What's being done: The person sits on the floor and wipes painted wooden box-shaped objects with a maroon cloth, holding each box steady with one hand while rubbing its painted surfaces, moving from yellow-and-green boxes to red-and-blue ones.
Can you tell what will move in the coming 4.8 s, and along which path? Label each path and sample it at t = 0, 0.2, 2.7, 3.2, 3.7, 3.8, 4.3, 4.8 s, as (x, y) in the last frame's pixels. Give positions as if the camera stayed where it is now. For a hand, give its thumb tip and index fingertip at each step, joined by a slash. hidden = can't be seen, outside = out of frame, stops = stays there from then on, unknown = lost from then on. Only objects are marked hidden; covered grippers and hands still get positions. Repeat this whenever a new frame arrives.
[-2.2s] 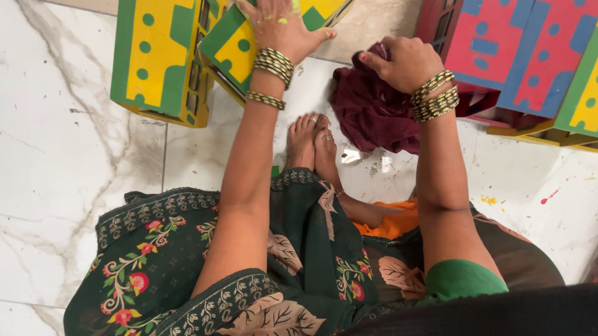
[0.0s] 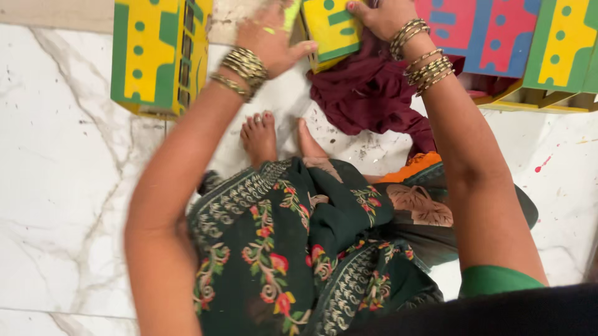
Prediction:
yellow-and-green wooden toy bus: (332, 28) (333, 30) hidden (297, 48) (298, 31) (298, 32) (297, 50) (294, 51)
yellow-and-green wooden toy bus: (159, 56) (159, 56) (131, 98) (148, 84) (149, 72) stops
maroon cloth: hidden (366, 94) hidden (348, 100) (346, 102) (346, 101) (346, 105) (347, 106)
small green-and-yellow wooden piece: (229, 126) (229, 126) (229, 126) (229, 126) (229, 126) (229, 126) (229, 86) (229, 54)
left hand: (320, 44)/outside (330, 67)/(316, 8) (239, 72)/(206, 73) (264, 59)/(238, 56) (227, 13)/(206, 17) (255, 75)/(239, 77) (259, 146)/(250, 121) (232, 64)/(230, 48)

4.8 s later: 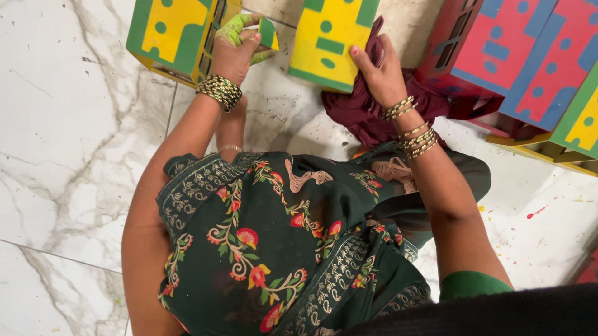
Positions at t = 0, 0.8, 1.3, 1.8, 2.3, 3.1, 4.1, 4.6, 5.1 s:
yellow-and-green wooden toy bus: (334, 42) (332, 42) (331, 48) (331, 48) (331, 48) (334, 53) (332, 56) (331, 55) (328, 50)
yellow-and-green wooden toy bus: (178, 37) (178, 37) (178, 37) (178, 37) (178, 37) (175, 44) (189, 40) (184, 32) (177, 21)
maroon cloth: (369, 110) (367, 111) (372, 111) (374, 109) (375, 106) (405, 99) (405, 99) (405, 99) (386, 105)
small green-and-yellow wooden piece: (268, 34) (273, 48) (265, 52) (263, 20) (247, 32) (224, 48) stops
left hand: (260, 34)/(262, 16) (238, 4)/(292, 14) (227, 10)/(290, 7) outside (245, 20)/(225, 27) (149, 17)/outside (194, 21)/(169, 14) unknown
right hand: (354, 49)/(363, 45) (351, 52)/(368, 44) (379, 75)/(390, 79) (392, 42)/(399, 35) (395, 68)/(408, 51) (350, 58)/(374, 28) (356, 46)/(364, 25) (351, 48)/(364, 24) (375, 89)/(388, 56)

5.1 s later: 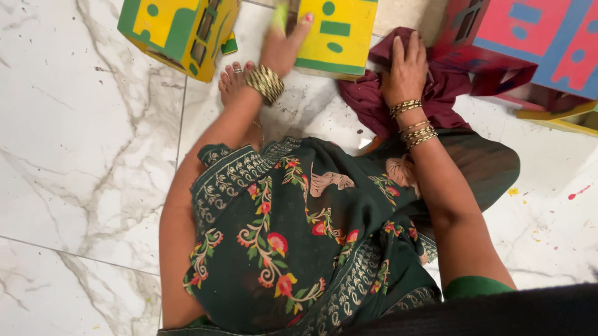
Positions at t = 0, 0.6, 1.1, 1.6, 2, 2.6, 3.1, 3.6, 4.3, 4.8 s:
yellow-and-green wooden toy bus: (336, 35) (338, 34) (339, 24) (325, 42) (315, 30) (310, 18) (295, 31) (302, 21) (300, 39) (297, 41)
maroon cloth: (402, 89) (387, 85) (393, 90) (407, 86) (402, 96) (385, 100) (385, 82) (382, 93) (390, 101) (389, 100)
left hand: (305, 11)/(296, 7) (312, 25)/(300, 6) (308, 6)/outside (304, 19)/(296, 16) (286, 16)/outside (308, 46)/outside (287, 33)/outside (299, 26)/outside (293, 21)/outside (291, 19)/outside
right hand: (389, 73)/(401, 35) outside (332, 101)/(317, 87) (327, 8)/outside (316, 105)/(329, 90) (301, 114)/(296, 110) (396, 39)/(394, 37) (298, 105)/(301, 76) (329, 94)/(334, 72) (344, 80)/(340, 67)

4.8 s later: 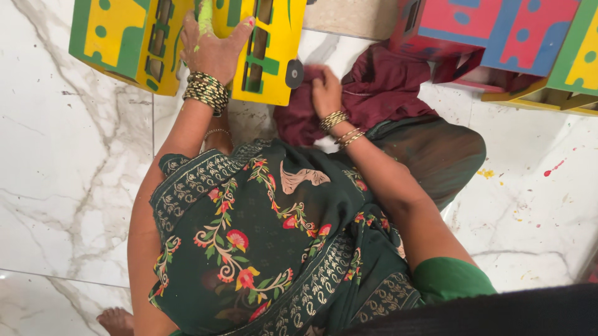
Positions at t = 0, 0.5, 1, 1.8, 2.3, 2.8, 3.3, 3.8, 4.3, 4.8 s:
yellow-and-green wooden toy bus: (260, 47) (261, 39) (258, 33) (253, 46) (257, 48) (248, 51) (257, 48) (267, 42) (265, 48) (271, 50)
maroon cloth: (360, 95) (349, 95) (350, 92) (349, 90) (350, 85) (354, 91) (357, 95) (363, 91) stops
left hand: (251, 25)/outside (250, 26)/(201, 5) (251, 22)/outside (266, 24)/(224, 3) (269, 29)/(227, 1) (250, 20)/(208, 7) (245, 22)/(201, 5) (276, 47)/outside (260, 39)/(222, 24) (252, 40)/(238, 27)
right hand: (316, 80)/(311, 67) (264, 139)/(262, 108) (266, 141)/(269, 107) (305, 34)/(304, 26) (321, 23)/(318, 4) unknown

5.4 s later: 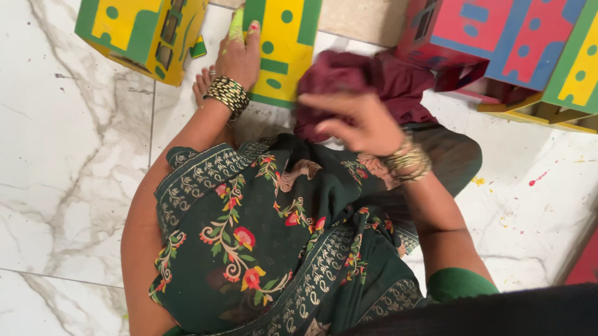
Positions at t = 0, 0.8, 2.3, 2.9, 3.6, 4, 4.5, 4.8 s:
yellow-and-green wooden toy bus: (278, 49) (277, 28) (285, 50) (279, 43) (270, 36) (265, 30) stops
maroon cloth: (360, 86) (342, 71) hidden (368, 85) (368, 89) (368, 92) stops
left hand: (255, 24)/(243, 21) (262, 31)/(252, 16) (277, 45)/(247, 26) (270, 38)/(239, 26) (263, 44)/(231, 33) (256, 35)/(218, 22) stops
right hand: (318, 129)/(306, 96) (266, 98)/(268, 63) unknown

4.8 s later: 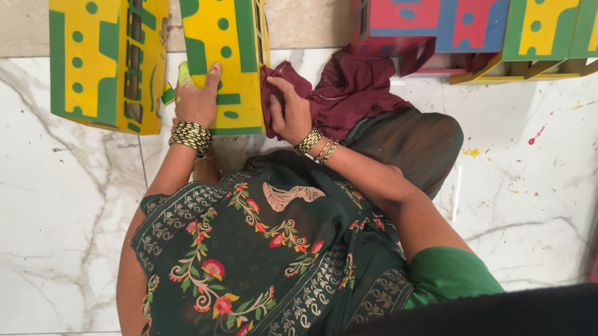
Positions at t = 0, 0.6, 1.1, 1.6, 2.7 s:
yellow-and-green wooden toy bus: (225, 63) (227, 67) (232, 69) (237, 72) (239, 78)
left hand: (219, 68)/(186, 64) (215, 65)/(181, 64) (218, 65)/(203, 60) (224, 62)/(195, 59) (208, 66)/(209, 62)
right hand: (278, 101)/(276, 81) (276, 105)/(272, 91) (282, 102)/(278, 81) (286, 101)/(286, 72) (286, 118)/(283, 87)

